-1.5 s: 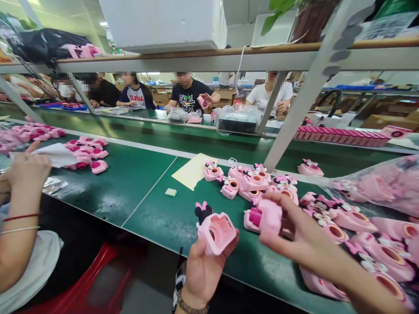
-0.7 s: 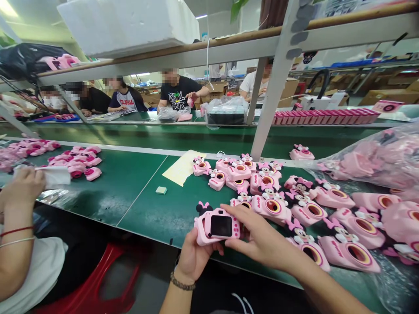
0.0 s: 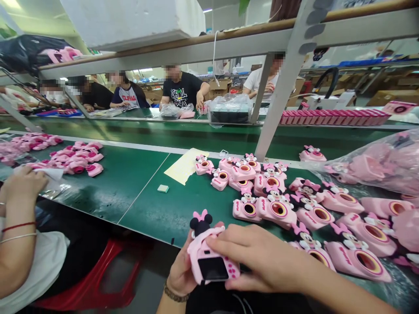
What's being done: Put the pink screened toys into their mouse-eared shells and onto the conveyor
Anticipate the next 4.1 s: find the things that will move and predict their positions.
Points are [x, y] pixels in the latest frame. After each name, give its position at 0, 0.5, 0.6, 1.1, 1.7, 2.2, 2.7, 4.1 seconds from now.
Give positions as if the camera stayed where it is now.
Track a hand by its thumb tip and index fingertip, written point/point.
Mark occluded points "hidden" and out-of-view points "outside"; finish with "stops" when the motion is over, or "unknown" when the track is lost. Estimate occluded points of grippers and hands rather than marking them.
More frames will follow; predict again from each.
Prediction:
pink toy camera with screen: [217, 264] [214, 275] [221, 275] [224, 240] [221, 239] [222, 232] [222, 230] [234, 233]
pink mouse-eared shell: [209, 253] [211, 265] [218, 264] [224, 236] [223, 234] [224, 228] [224, 227] [234, 231]
left hand: [186, 249]/[203, 229] [183, 270]/[206, 224] [192, 270]/[207, 226] [212, 246]/[209, 220] [229, 251]/[215, 220] [230, 243]/[218, 216] [229, 242]/[218, 215] [233, 250]/[228, 218]
right hand: [227, 296]/[204, 248] [233, 306]/[213, 233] [238, 291]/[223, 230] [237, 243]/[232, 226] [231, 243]/[232, 227] [230, 239]/[236, 230] [230, 238]/[233, 230] [244, 253]/[237, 218]

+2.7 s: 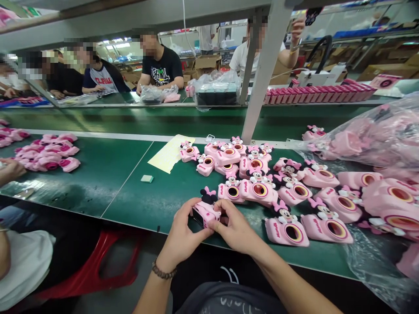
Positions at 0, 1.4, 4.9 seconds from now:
pink toy camera with screen: [204, 215] [213, 218] [195, 188]
pink mouse-eared shell: [206, 213] [213, 217] [195, 188]
left hand: [211, 226]/[201, 201] [212, 234]/[207, 204] [199, 196]/[190, 176]
right hand: [212, 222]/[214, 214] [222, 236]/[216, 204] unknown

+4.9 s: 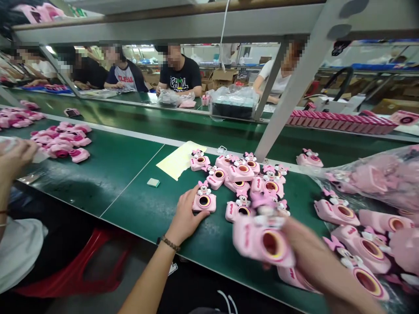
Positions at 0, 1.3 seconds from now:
pink mouse-eared shell: [296, 277] [250, 255]
left hand: [207, 211]/[199, 187] [215, 248]/[202, 217]

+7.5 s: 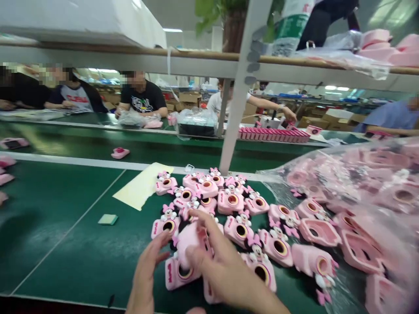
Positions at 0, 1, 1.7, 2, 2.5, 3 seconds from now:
pink toy camera with screen: hidden hidden [124, 194] [130, 267] [123, 268] [113, 297]
pink mouse-eared shell: [181, 271] hidden hidden [122, 270] [119, 270] [114, 291]
right hand: [193, 246]/[191, 210] [113, 164]/[110, 160] [136, 197]/[121, 181] [143, 276]/[126, 261] [136, 272]/[126, 261] [119, 303]/[129, 256]

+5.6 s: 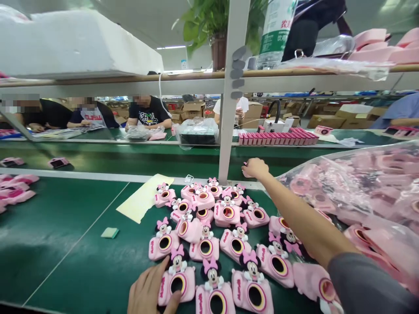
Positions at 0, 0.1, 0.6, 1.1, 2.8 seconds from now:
pink toy camera with screen: [177, 284] [177, 282] [173, 298] [178, 286] hidden
pink mouse-eared shell: [177, 284] [177, 282] [173, 298] [178, 286] hidden
pink mouse-eared shell: [189, 229] [189, 229] [181, 246] [184, 234] [196, 257]
left hand: [173, 285]/[167, 258] [175, 287]/[168, 259] [170, 307]/[163, 273] [172, 302]/[164, 274] [207, 270]/[177, 250]
right hand: [239, 166]/[243, 166] [215, 182]/[220, 184] [189, 258]/[184, 223] [270, 279]/[266, 265] [316, 223]/[327, 214]

